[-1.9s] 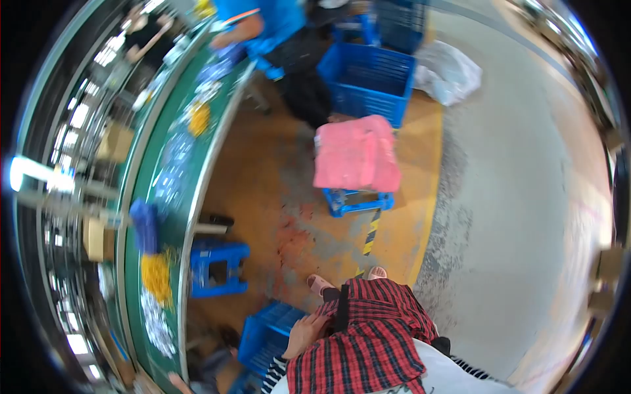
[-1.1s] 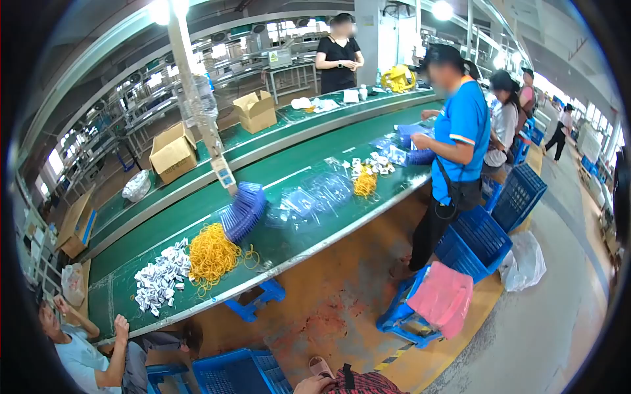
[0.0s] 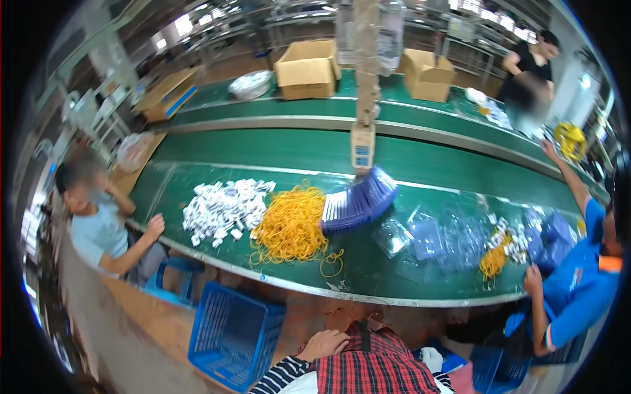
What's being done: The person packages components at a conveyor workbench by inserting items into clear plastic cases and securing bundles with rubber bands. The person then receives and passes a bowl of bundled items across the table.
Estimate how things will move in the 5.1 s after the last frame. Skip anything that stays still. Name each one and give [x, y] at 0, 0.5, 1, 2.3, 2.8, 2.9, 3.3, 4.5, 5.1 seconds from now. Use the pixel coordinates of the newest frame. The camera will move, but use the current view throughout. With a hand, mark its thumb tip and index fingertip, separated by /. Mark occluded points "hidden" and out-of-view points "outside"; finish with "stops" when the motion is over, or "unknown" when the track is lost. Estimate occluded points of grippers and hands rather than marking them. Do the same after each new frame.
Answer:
left hand: [348, 344]/[347, 339] [333, 313]/[333, 305] [323, 248]/[322, 237] unknown
right hand: [425, 350]/[422, 353] [421, 289]/[417, 294] [402, 280]/[399, 292] unknown

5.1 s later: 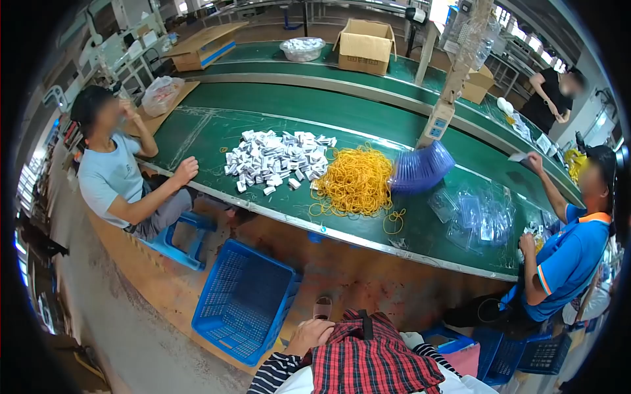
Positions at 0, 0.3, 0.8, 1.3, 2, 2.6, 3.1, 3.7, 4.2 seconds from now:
small stack of clear plastic trays: [471, 210] [471, 210] [471, 210] [471, 210] [476, 207] [426, 195] [420, 202] [421, 214] [416, 222]
left hand: [332, 331]/[333, 325] [326, 317]/[327, 311] [305, 292]/[306, 288] [339, 251]/[338, 246] [370, 202]/[374, 198] [429, 196]/[423, 180] [428, 201]/[423, 186] [425, 210]/[426, 196] [409, 223]/[408, 229]
right hand: [400, 333]/[401, 339] [406, 332]/[404, 345] [392, 309]/[392, 318] [417, 252]/[416, 251] [476, 212]/[478, 210] [432, 198]/[440, 188] [421, 206]/[440, 198] [423, 213]/[430, 206] [417, 217]/[433, 209]

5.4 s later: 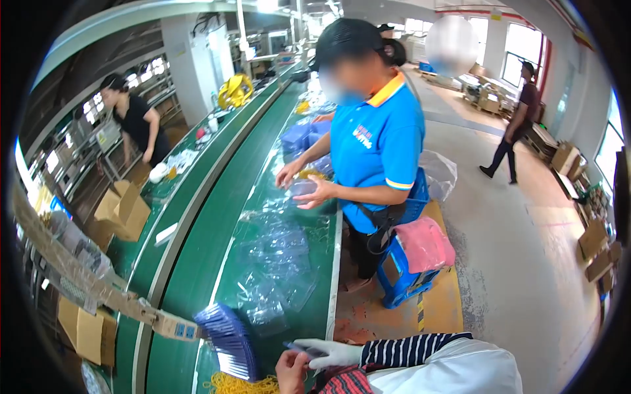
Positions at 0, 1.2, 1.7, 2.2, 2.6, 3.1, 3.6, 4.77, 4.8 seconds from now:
small stack of clear plastic trays: [301, 350] [293, 357] [284, 361] [288, 362] [292, 358] [301, 330] [301, 336] [291, 371] [291, 371]
left hand: [302, 353]/[304, 351] [291, 359]/[293, 357] [285, 366]/[268, 351] [285, 365]/[272, 352] [290, 365]/[294, 362] [265, 367]/[273, 366] [280, 369]/[277, 364] [296, 375]/[295, 372] [296, 375]/[295, 372]
right hand: [310, 365]/[297, 342] [303, 365]/[287, 347] [298, 373]/[281, 351] [298, 369]/[283, 352] [302, 371]/[290, 349] [312, 323]/[299, 327] [307, 341]/[299, 328] [296, 372]/[288, 362] [296, 372]/[288, 363]

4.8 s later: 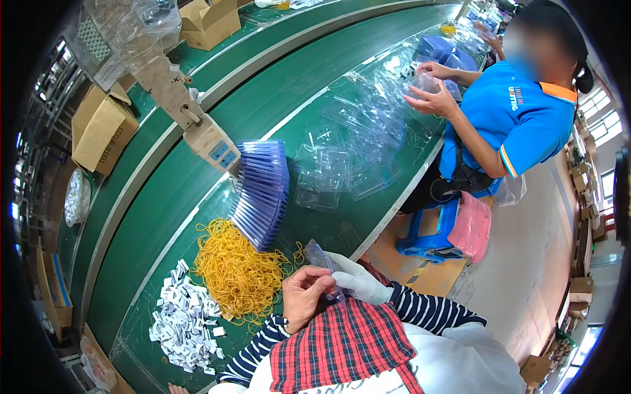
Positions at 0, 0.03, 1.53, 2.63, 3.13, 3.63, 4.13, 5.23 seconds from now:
small stack of clear plastic trays: [323, 268] [324, 268] [331, 272] [342, 247] [367, 214] [342, 254] [332, 260] [366, 225]
left hand: [328, 277]/[328, 272] [328, 277]/[328, 272] [320, 278]/[323, 280] [353, 274]/[339, 255] [300, 230]/[293, 218] [334, 266]/[332, 262] [332, 273]/[333, 271] [302, 201]/[295, 189]
right hand: [332, 274]/[321, 254] [332, 274]/[321, 254] [343, 265]/[322, 252] [339, 257]/[338, 234] [382, 222]/[363, 210] [334, 280]/[330, 241] [337, 281]/[326, 248] [388, 220]/[370, 212]

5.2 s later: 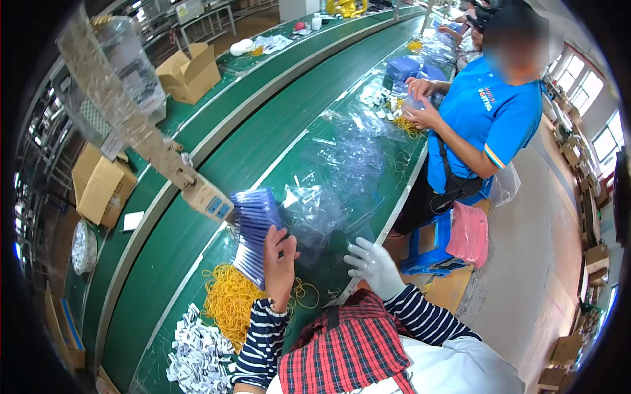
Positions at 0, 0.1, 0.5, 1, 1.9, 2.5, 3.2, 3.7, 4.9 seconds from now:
small stack of clear plastic trays: [355, 253] [353, 251] [326, 283] [364, 165] hidden hidden hidden hidden hidden
bluish stack of clear plastic cases: hidden hidden hidden hidden [251, 272] [252, 275] [252, 275] [252, 287] [298, 296]
left hand: [291, 241]/[285, 231] [305, 252]/[299, 242] [326, 290]/[331, 289] [325, 305]/[325, 298] [312, 308]/[311, 302] [259, 285]/[257, 284] [260, 284]/[258, 288] [247, 296]/[248, 290] [291, 313]/[287, 320]
right hand: [373, 246]/[357, 241] [362, 258]/[355, 244] [330, 301]/[321, 273] [344, 209]/[362, 182] [336, 226]/[338, 219] [320, 268]/[323, 270] [295, 297]/[285, 283] [272, 299]/[267, 285] [428, 329]/[427, 326]

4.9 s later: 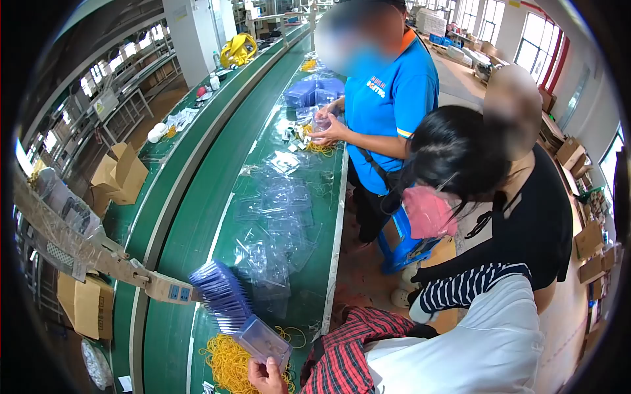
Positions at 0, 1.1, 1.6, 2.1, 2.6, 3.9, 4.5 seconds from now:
bluish stack of clear plastic cases: [264, 342] [274, 337] [298, 324] [328, 314] [335, 315] [282, 348] [269, 339]
yellow rubber band: [294, 338] [294, 338] [294, 338] [294, 338] [294, 338] [293, 342] [313, 273]
left hand: [269, 358]/[270, 365] [280, 353]/[278, 354] [298, 343]/[293, 343] [322, 335]/[319, 336] [328, 336]/[325, 331] [288, 366]/[286, 369] [282, 356]/[278, 355]
right hand: [423, 317]/[422, 314] [427, 337]/[429, 336] [422, 359]/[423, 362] [427, 369]/[424, 375] [426, 373]/[422, 380] [302, 355]/[304, 351] [279, 347]/[260, 317]

